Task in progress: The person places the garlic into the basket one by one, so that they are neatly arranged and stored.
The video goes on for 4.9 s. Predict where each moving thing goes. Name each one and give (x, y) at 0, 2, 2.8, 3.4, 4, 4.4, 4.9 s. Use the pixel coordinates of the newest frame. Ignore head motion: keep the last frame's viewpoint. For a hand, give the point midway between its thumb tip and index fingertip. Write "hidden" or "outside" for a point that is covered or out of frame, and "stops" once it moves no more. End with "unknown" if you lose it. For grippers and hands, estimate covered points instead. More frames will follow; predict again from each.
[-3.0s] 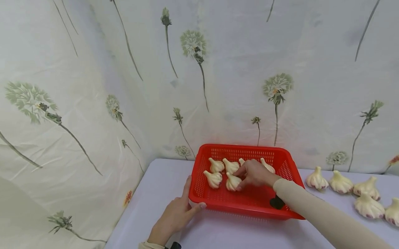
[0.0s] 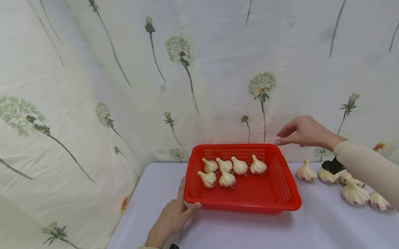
white garlic bulb: (355, 194) (355, 195) (354, 199) (354, 199) (355, 191) (348, 181) (328, 166)
right hand: (280, 141) (363, 195) (358, 196) (356, 195) (358, 188) (353, 177) (334, 164)

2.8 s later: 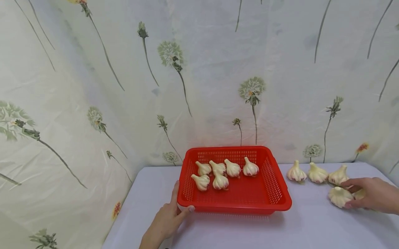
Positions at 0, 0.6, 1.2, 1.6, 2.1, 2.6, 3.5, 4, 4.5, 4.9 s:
white garlic bulb: (340, 197) (341, 197) (342, 190) (335, 180) (316, 166) (288, 160) (259, 159) (247, 168) (240, 174) (236, 178)
right hand: (344, 194) (343, 194) (344, 187) (340, 176) (322, 164) (295, 159) (266, 158) (253, 167) (246, 172) (243, 174)

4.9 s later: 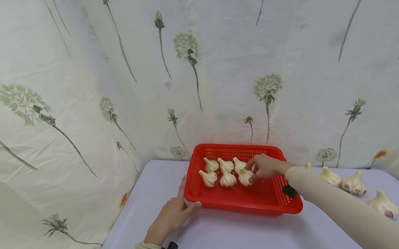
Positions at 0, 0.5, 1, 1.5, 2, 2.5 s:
right hand: (252, 174) (252, 178) (252, 180) (254, 177) (265, 164) (304, 161)

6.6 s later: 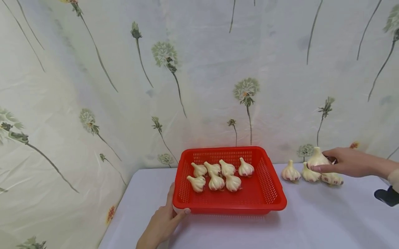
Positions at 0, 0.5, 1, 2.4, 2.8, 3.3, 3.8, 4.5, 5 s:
white garlic bulb: (318, 160) (295, 161) (278, 161) (250, 174) (252, 175) (252, 178) (251, 181) stops
right hand: (320, 167) (299, 166) (280, 161) (254, 175) (256, 176) (255, 178) (257, 182) (255, 181) (254, 167)

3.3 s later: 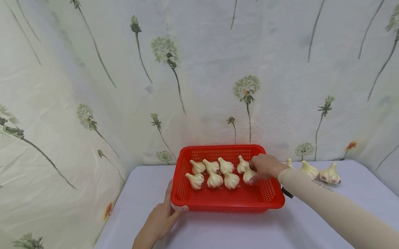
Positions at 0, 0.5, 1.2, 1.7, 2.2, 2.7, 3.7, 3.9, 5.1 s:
white garlic bulb: (289, 164) (289, 164) (289, 164) (289, 164) (289, 164) (289, 164) (284, 171) (284, 170) (280, 160)
right hand: (254, 177) (255, 181) (253, 180) (253, 165) (273, 157) (291, 164) (290, 168) (291, 169) (288, 158)

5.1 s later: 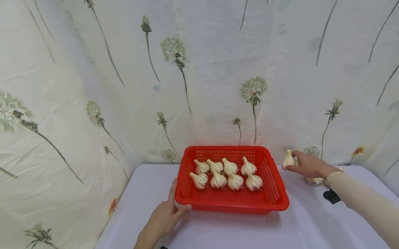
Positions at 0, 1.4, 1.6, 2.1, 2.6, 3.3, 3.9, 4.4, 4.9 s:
white garlic bulb: (289, 161) (231, 159) (226, 163) (213, 174) (205, 188) (202, 193) stops
right hand: (293, 161) (236, 159) (231, 163) (218, 175) (211, 186) (209, 192) (213, 196) (209, 193) (218, 183)

